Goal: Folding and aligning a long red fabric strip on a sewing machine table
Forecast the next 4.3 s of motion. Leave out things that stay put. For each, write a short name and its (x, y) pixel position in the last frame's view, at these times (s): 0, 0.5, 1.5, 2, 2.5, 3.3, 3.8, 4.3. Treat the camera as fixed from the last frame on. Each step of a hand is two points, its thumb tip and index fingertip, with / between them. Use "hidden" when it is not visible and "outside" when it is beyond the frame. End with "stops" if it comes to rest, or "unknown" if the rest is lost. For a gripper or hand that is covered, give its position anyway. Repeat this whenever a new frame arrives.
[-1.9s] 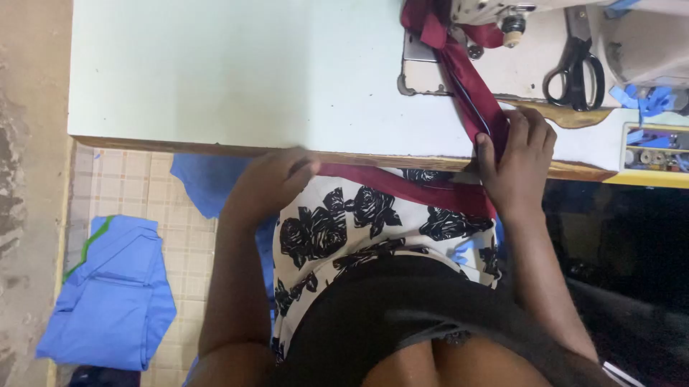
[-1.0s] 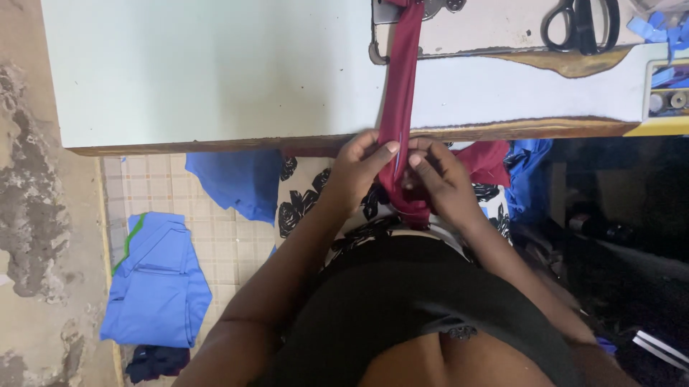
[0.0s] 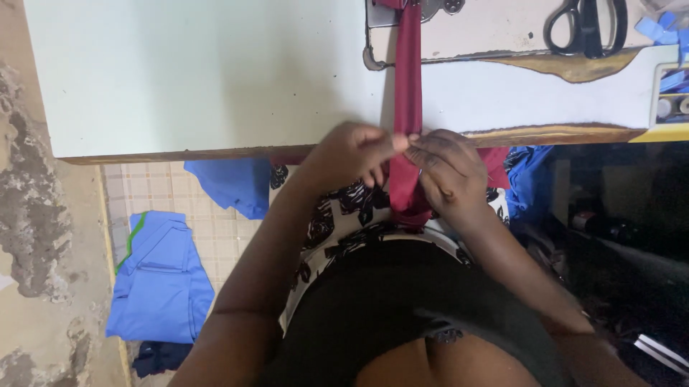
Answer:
long red fabric strip: (406, 145) (397, 144) (406, 101) (402, 115) (409, 156) (405, 175) (403, 173) (404, 157)
left hand: (402, 132)/(395, 140) (380, 71)/(379, 38) unknown
right hand: (413, 155)/(400, 147) (409, 162)/(400, 151) (409, 70)/(404, 50) (414, 74)/(416, 58) (416, 184)/(418, 175) (378, 201)/(404, 206) (408, 195)/(402, 197) (412, 173)/(402, 164)

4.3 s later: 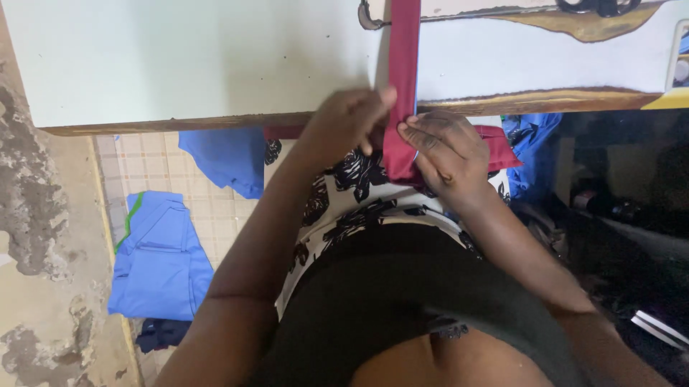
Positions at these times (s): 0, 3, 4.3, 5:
long red fabric strip: (401, 124) (376, 135) (395, 142) (396, 128)
right hand: (408, 141)/(397, 131) (404, 137)/(399, 138) (411, 174)/(415, 155) (405, 177)/(400, 164)

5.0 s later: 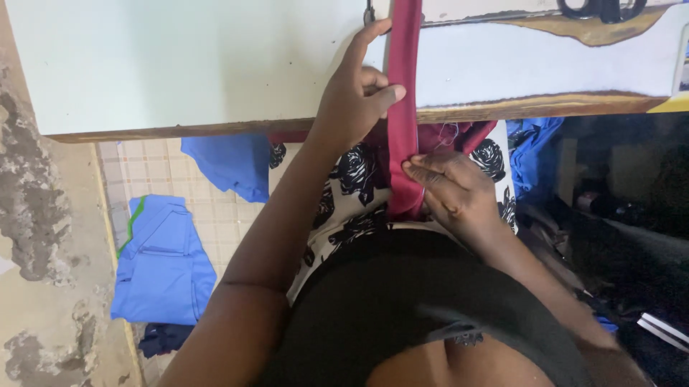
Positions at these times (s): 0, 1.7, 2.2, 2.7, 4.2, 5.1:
long red fabric strip: (403, 129) (414, 78) (401, 104) (404, 126) (403, 136) (399, 131)
right hand: (412, 178)/(407, 165) (417, 16)/(404, 3) (377, 136)/(385, 140) (393, 195)/(401, 177) (408, 181)/(404, 173) (410, 185)/(399, 174)

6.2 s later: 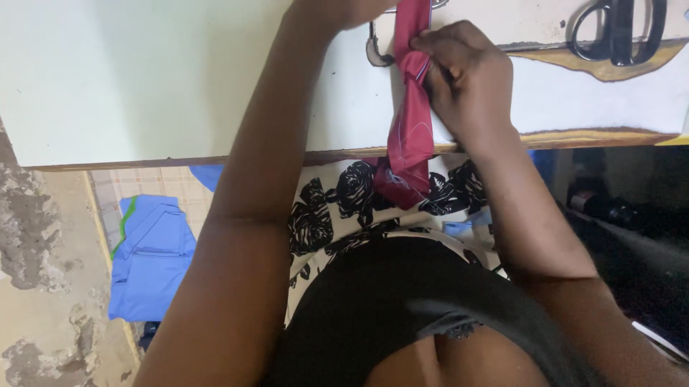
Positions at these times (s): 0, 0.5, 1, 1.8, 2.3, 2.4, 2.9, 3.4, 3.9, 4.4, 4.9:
long red fabric strip: (412, 113) (423, 129) (418, 165) (418, 174) (412, 173) (411, 169) (419, 178) (408, 165) (417, 169) (410, 164) (410, 164)
right hand: (419, 54)/(413, 44) (416, 157)/(410, 144) (420, 214)/(428, 186) (424, 205)/(426, 199) (420, 210)/(412, 204) (428, 199)/(431, 181) (432, 218)/(423, 205) (430, 222)/(420, 207) (432, 222)/(423, 202) (428, 218)/(411, 207) (426, 211)/(406, 205)

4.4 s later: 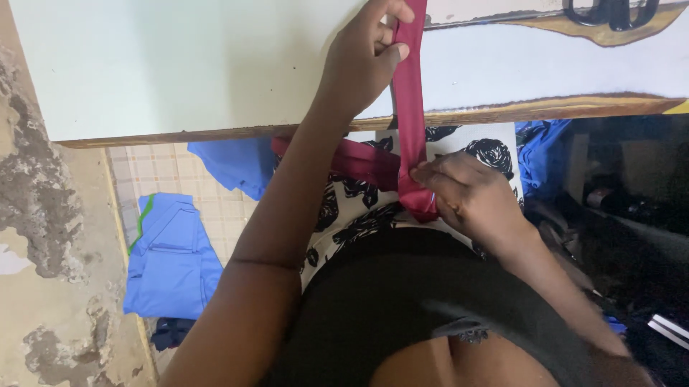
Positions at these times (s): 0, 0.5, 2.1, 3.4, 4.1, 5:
long red fabric strip: (411, 129) (412, 132) (409, 102) (418, 134) (414, 153) (411, 125)
left hand: (404, 48)/(408, 25) (424, 64)/(431, 32) outside (391, 111)/(391, 111) (425, 188)/(424, 181) outside/(392, 8)
right hand: (430, 182)/(412, 172) (428, 179)/(408, 173) (425, 59)/(406, 36) (402, 207)/(406, 194) (430, 198)/(420, 184) (420, 169)/(414, 156)

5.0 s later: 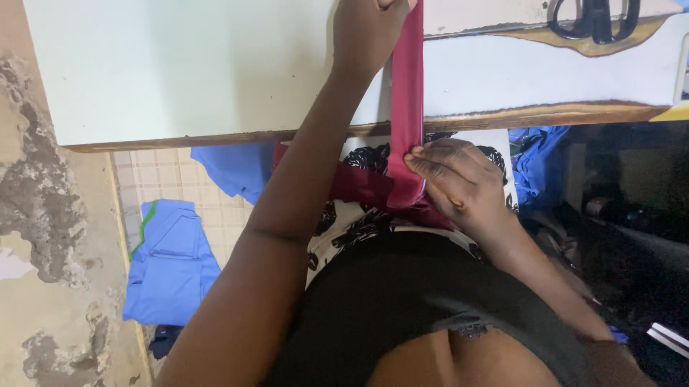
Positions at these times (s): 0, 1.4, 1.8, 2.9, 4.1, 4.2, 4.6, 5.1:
long red fabric strip: (406, 129) (402, 108) (427, 93) (402, 377) (412, 163) (411, 163) (403, 158) (402, 149)
loose light blue thread: hidden hidden hidden hidden (407, 121) (407, 121) (413, 123) (536, 46)
right hand: (415, 171)/(408, 158) (419, 75)/(405, 68) (427, 55)/(427, 33) unknown

